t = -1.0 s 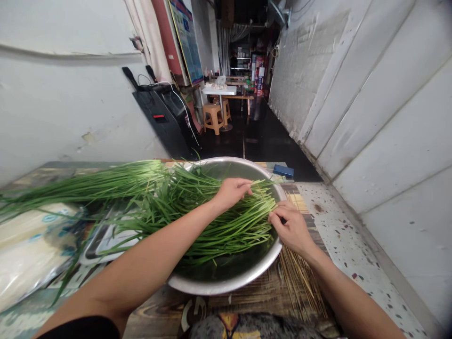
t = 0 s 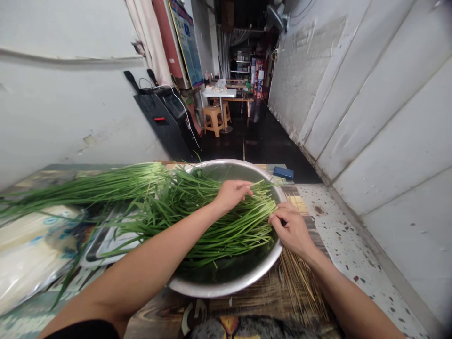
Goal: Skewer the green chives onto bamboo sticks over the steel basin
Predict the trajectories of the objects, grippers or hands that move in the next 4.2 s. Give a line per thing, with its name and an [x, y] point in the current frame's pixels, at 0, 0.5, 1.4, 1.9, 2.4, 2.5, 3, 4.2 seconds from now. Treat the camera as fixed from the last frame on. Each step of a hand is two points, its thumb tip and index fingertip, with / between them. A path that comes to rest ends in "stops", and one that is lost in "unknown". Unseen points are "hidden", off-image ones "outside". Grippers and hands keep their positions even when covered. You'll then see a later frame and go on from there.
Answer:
left hand: [250, 187]/[254, 186] [251, 187]/[255, 187] [252, 189]/[255, 187] [257, 202]/[264, 202] [248, 187]/[253, 186] [248, 186]/[254, 182] [253, 188]/[256, 186] [253, 188]/[256, 192]

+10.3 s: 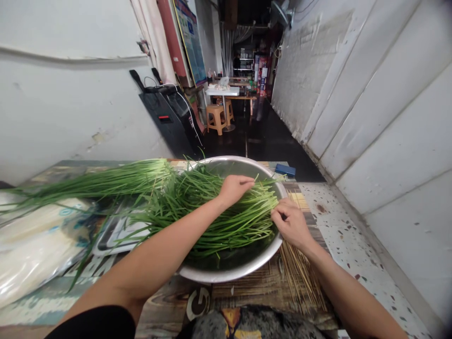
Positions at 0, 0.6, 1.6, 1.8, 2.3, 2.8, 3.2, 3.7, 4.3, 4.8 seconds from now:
left hand: [253, 184]/[255, 182] [255, 184]/[258, 186] [257, 186]/[260, 184] [259, 188]/[263, 187] [252, 192]/[256, 192] [252, 183]/[256, 181] stops

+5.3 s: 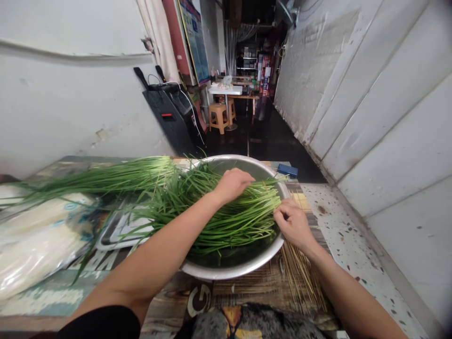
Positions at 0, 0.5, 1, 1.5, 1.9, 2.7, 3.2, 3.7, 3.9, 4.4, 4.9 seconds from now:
left hand: [251, 184]/[257, 182] [251, 195]/[254, 196] [255, 180]/[259, 179] [257, 182]/[260, 184] [257, 182]/[261, 183] [257, 182]/[261, 183] [257, 182]/[260, 182] [257, 183]/[261, 183] [261, 187]/[266, 188] [253, 193]/[257, 192] [257, 189]/[255, 190]

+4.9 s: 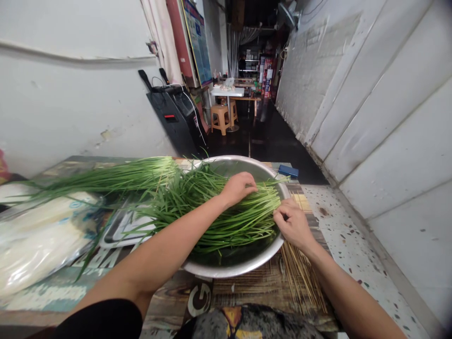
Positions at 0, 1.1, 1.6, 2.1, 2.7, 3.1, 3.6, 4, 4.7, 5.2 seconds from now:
left hand: [258, 189]/[256, 190] [259, 182]/[262, 185] [258, 183]/[262, 186] [259, 182]/[262, 185] [259, 182]/[261, 185] [259, 183]/[263, 184] [262, 188]/[265, 187] [249, 182]/[256, 178] [255, 183]/[257, 184] [260, 180]/[261, 183]

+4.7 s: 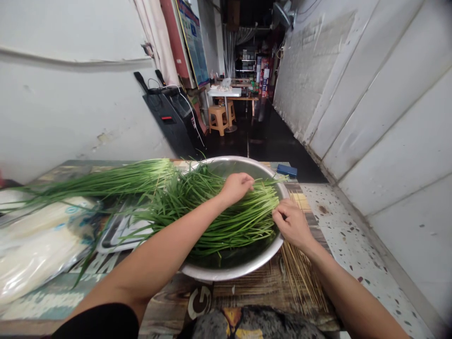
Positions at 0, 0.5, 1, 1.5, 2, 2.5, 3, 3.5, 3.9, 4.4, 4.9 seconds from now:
left hand: [253, 183]/[255, 184] [258, 181]/[259, 184] [258, 181]/[259, 182] [259, 182]/[260, 182] [258, 182]/[261, 185] [258, 186]/[264, 187] [249, 184]/[255, 182] [256, 195]/[260, 195] [254, 186]/[258, 184] [255, 184]/[258, 183] [257, 184]/[259, 183]

